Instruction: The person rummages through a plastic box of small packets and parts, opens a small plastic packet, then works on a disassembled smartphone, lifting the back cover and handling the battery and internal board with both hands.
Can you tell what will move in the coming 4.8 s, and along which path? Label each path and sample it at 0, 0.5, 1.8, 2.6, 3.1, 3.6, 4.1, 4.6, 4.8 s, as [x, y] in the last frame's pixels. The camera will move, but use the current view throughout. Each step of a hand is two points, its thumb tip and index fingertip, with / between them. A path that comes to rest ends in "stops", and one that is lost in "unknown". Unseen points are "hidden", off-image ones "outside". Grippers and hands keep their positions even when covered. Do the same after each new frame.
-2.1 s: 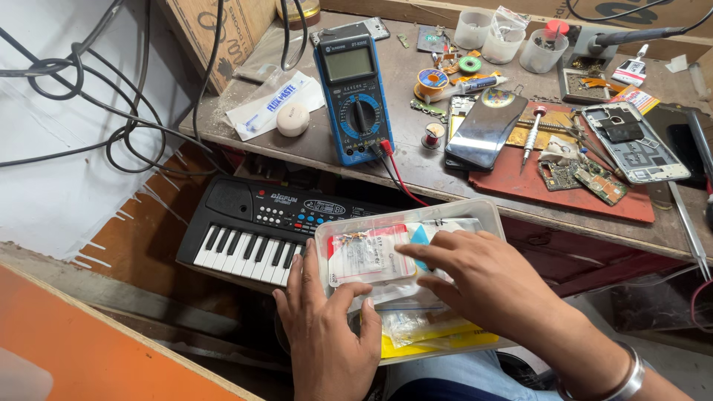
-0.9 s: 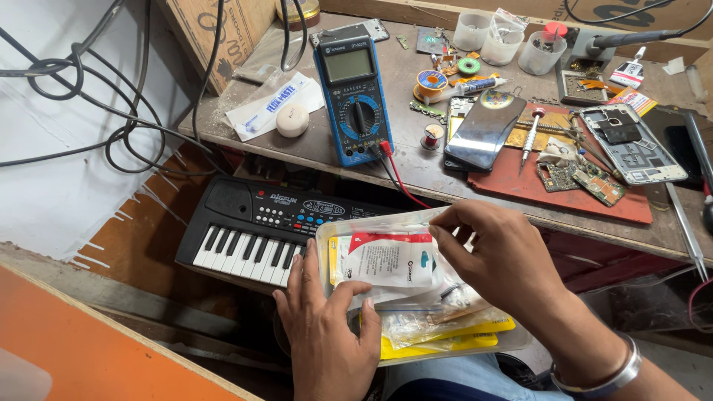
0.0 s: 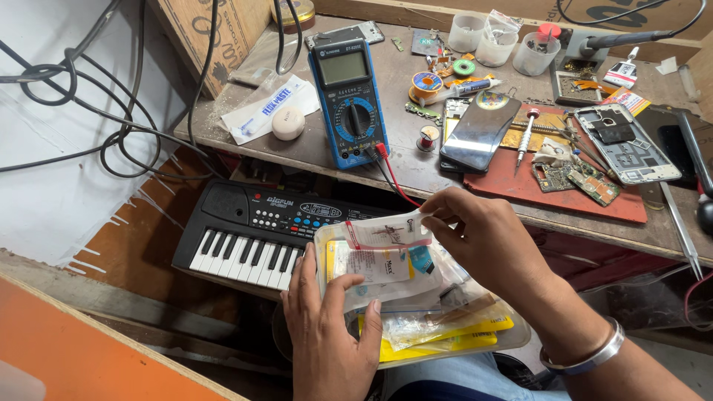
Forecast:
left hand: [376, 306]/[357, 276] [376, 305]/[360, 287] [378, 303]/[360, 282] [381, 306]/[366, 280] [378, 311]/[364, 267] [375, 318]/[356, 304] [380, 313]/[358, 282] [378, 311]/[342, 239] [376, 312]/[344, 242]
right hand: [425, 223]/[429, 211] [426, 223]/[432, 211] [406, 304]/[382, 286] [418, 267]/[400, 231] [426, 304]/[438, 291] [429, 299]/[413, 245] [422, 237]/[434, 224] [420, 302]/[394, 248] [431, 310]/[402, 273]

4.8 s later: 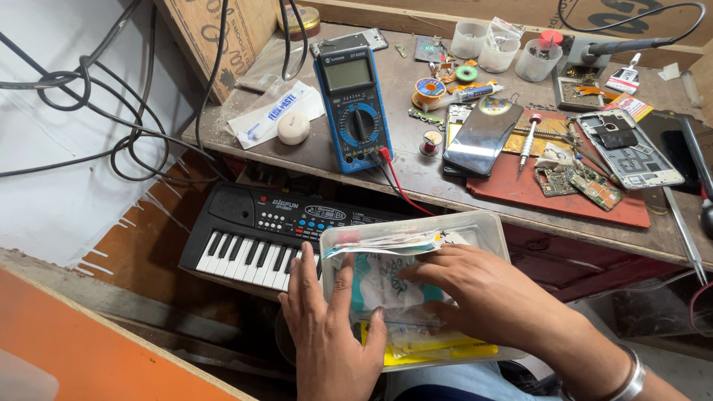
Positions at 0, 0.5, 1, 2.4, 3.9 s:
left hand: [379, 316]/[348, 246] [373, 313]/[346, 243] [372, 313]/[347, 246] [372, 312]/[345, 244] [373, 314]/[362, 284]
right hand: [434, 313]/[405, 277] [437, 251]/[436, 237] [435, 239]/[447, 237] [395, 319]/[383, 278] [447, 283]/[424, 256]

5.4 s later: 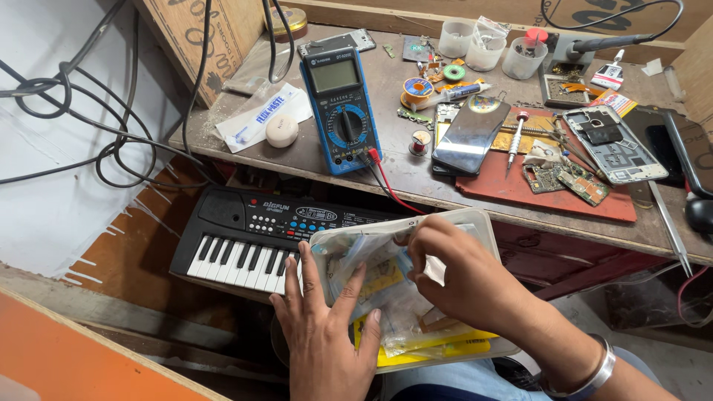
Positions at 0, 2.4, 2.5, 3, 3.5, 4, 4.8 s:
translucent plastic box: [409, 292] [407, 282] [404, 280] [397, 279] [403, 284] [405, 281] [399, 284]
stack of spare-part packets: [392, 281] [412, 281] [409, 280] [394, 281] [397, 286] [404, 278] [404, 273]
left hand: [379, 312]/[364, 261] [365, 310]/[347, 258] [364, 309]/[345, 258] [351, 304]/[331, 255] [380, 318]/[363, 273] [407, 334]/[394, 273] [370, 271]/[365, 256]
right hand: [415, 279]/[420, 264] outside outside/[553, 396] [457, 336]/[422, 321] [463, 330]/[434, 312] [447, 296]/[426, 285] [465, 327]/[420, 297]

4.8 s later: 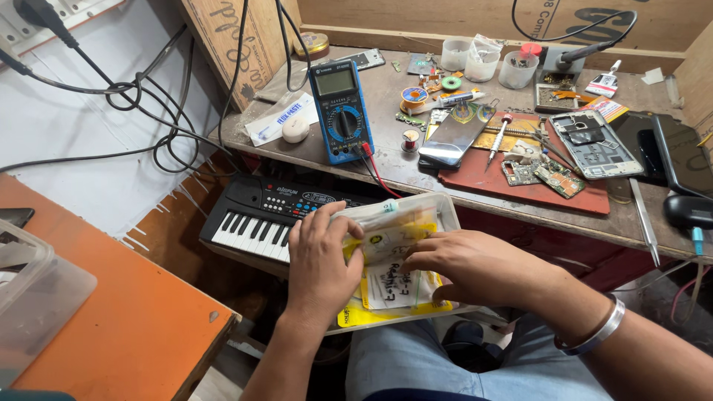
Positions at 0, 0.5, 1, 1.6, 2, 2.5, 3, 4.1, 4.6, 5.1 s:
stack of spare-part packets: [389, 252] [387, 252] [387, 250] [387, 241] [389, 243] [386, 242] [382, 232] [387, 230] stops
left hand: [360, 250]/[355, 236] [339, 249]/[353, 222] [347, 252]/[352, 251] [363, 256]/[359, 241] [360, 249]/[356, 244] [350, 247]/[359, 238] [371, 260]/[358, 237] [375, 255]/[357, 232] [364, 252]/[355, 230] [358, 248]/[356, 225]
right hand: [440, 304]/[400, 273] [429, 313]/[396, 278] [413, 273]/[408, 259] [411, 254]/[412, 237] [427, 310]/[384, 283] [406, 274]/[403, 267] [403, 260]/[392, 228] [417, 246]/[427, 238] [414, 311]/[390, 296] [355, 313]/[364, 302]

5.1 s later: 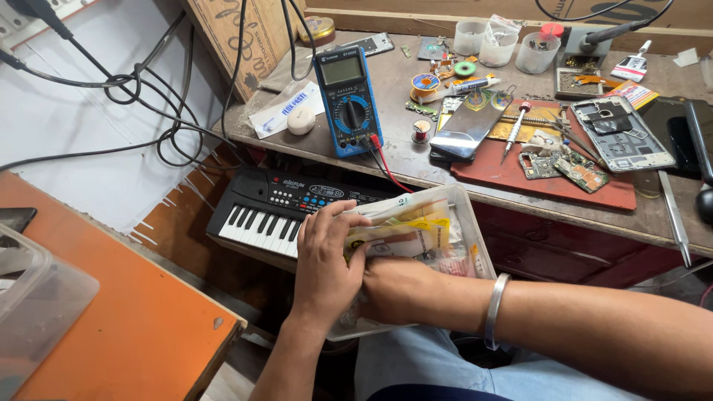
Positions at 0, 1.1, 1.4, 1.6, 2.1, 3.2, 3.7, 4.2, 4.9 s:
translucent plastic box: [401, 264] [398, 265] [398, 264] [397, 259] [399, 257] [277, 389] hidden hidden hidden
stack of spare-part packets: [401, 226] [391, 250] [396, 261] [396, 261] [396, 261] [396, 261] [396, 261] [396, 261] hidden
small clear plastic packet: hidden [455, 252] [468, 260] [469, 253] [481, 252] hidden hidden hidden [477, 216]
left hand: [367, 244]/[364, 222] [332, 222]/[339, 208] [299, 230]/[303, 216] [309, 264]/[298, 252] [327, 286]/[315, 268] outside unknown
right hand: [364, 309]/[373, 298] [448, 264]/[442, 241] [475, 257]/[479, 241] [476, 251]/[482, 236] [491, 245]/[502, 232] unknown

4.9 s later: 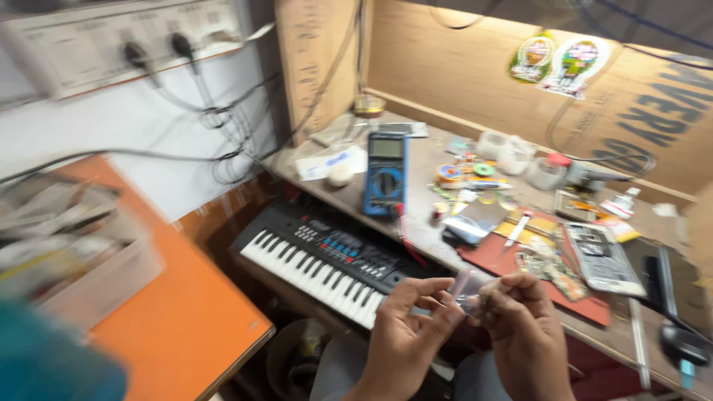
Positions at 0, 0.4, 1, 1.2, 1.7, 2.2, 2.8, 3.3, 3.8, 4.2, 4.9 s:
small clear plastic packet: [471, 294] [496, 271] [515, 253] [505, 262] [491, 264] [496, 263] [492, 258] [489, 256] [488, 253] [491, 256] [495, 256]
left hand: [452, 310]/[446, 288] [480, 258]/[477, 265] [512, 261]/[509, 256] [503, 265]/[496, 264] [495, 268]/[486, 267] [490, 265]/[490, 262] [483, 259]/[490, 253] [480, 264]/[486, 256] [475, 253]/[488, 251] [482, 257]/[496, 256] [487, 261]/[487, 269]
right hand: [502, 296]/[504, 281] [519, 282]/[522, 269] [517, 267]/[522, 261] [508, 270]/[513, 267] [500, 271]/[510, 263] [502, 269]/[518, 267] [496, 265]/[515, 266] [494, 259]/[510, 258] [511, 259]/[512, 245] [515, 260]/[508, 257] [511, 265]/[517, 253]

